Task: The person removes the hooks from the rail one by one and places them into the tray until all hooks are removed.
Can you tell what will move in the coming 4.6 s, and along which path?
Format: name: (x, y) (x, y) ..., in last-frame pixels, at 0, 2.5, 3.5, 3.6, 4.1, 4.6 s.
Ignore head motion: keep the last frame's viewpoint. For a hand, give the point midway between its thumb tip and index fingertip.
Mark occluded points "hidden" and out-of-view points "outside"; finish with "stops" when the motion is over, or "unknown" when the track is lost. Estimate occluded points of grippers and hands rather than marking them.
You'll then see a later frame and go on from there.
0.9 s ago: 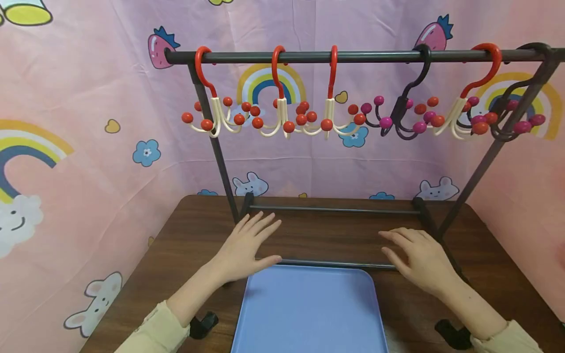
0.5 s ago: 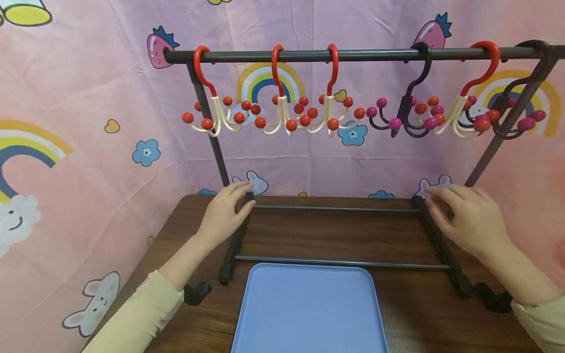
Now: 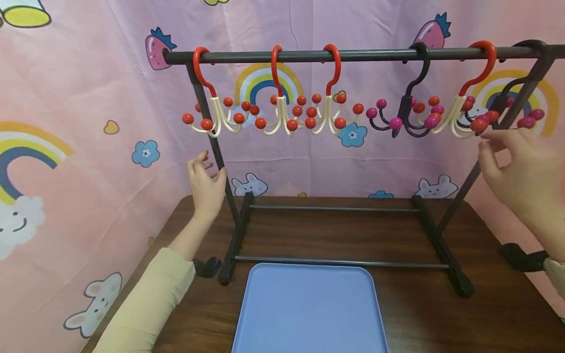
black hook with pink balls: (507, 101) hidden (349, 224) (340, 230) (303, 257) (279, 276)

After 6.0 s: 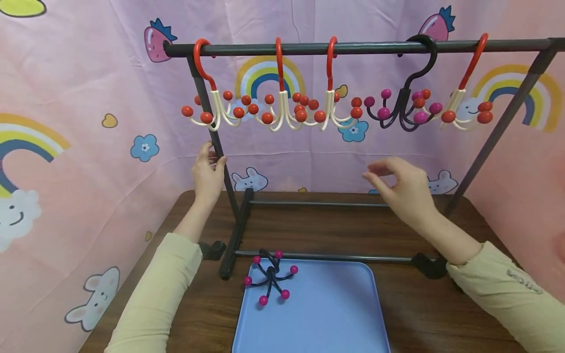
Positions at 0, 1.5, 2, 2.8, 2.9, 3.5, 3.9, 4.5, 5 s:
red and cream hook: (458, 96) (464, 92) (484, 96) (452, 159) (446, 170) (371, 221) (334, 249) (308, 275) (298, 278)
right hand: (358, 173) (470, 50) (496, 55) (461, 132) (449, 143) (371, 202) (333, 237) (305, 265) (296, 274)

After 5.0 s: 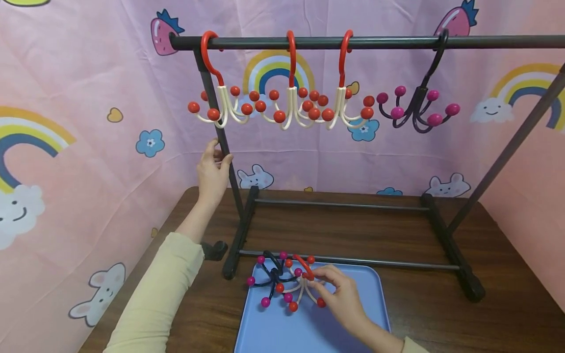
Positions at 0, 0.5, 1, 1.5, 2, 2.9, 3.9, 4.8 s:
black hook with pink balls: (419, 94) (419, 94) (419, 94) (419, 94) (423, 95) (422, 123) (379, 223) (356, 276)
right hand: (300, 279) (339, 232) (408, 137) (421, 68) (415, 60) (412, 92) (371, 205) (351, 265)

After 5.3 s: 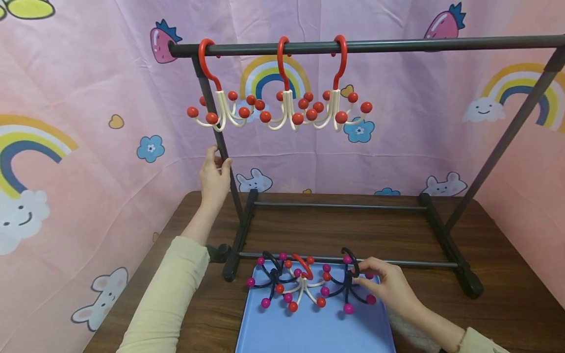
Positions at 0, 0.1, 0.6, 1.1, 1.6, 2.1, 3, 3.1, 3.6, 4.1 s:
red and cream hook: (335, 96) (335, 96) (335, 96) (335, 96) (335, 96) (336, 95) (336, 94) (337, 98) (330, 145) (295, 225)
right hand: (344, 276) (344, 278) (349, 262) (345, 158) (338, 76) (325, 70) (327, 65) (329, 71) (324, 121) (284, 206)

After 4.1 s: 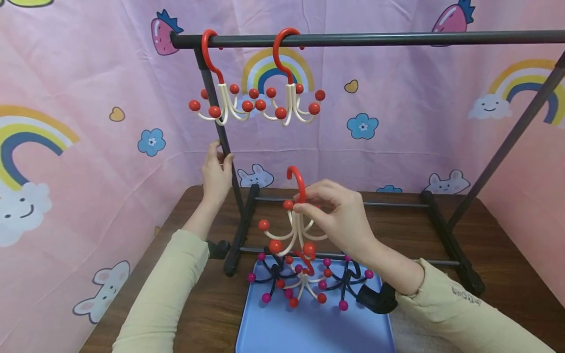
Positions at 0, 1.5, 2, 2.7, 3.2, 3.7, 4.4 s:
red and cream hook: (298, 222) (268, 318) stops
right hand: (286, 202) (256, 310) (258, 316) (271, 212) (281, 106) (270, 65) (280, 47)

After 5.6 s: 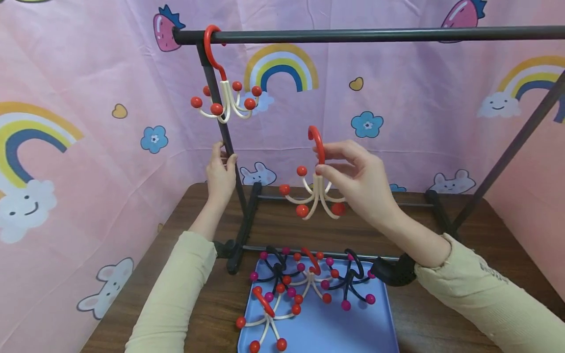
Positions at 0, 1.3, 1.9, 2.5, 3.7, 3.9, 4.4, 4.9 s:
red and cream hook: (318, 183) (316, 296) (313, 319) (310, 322) stops
right hand: (309, 160) (308, 279) (305, 305) (310, 316) (285, 213) (275, 184) (248, 120) (210, 61)

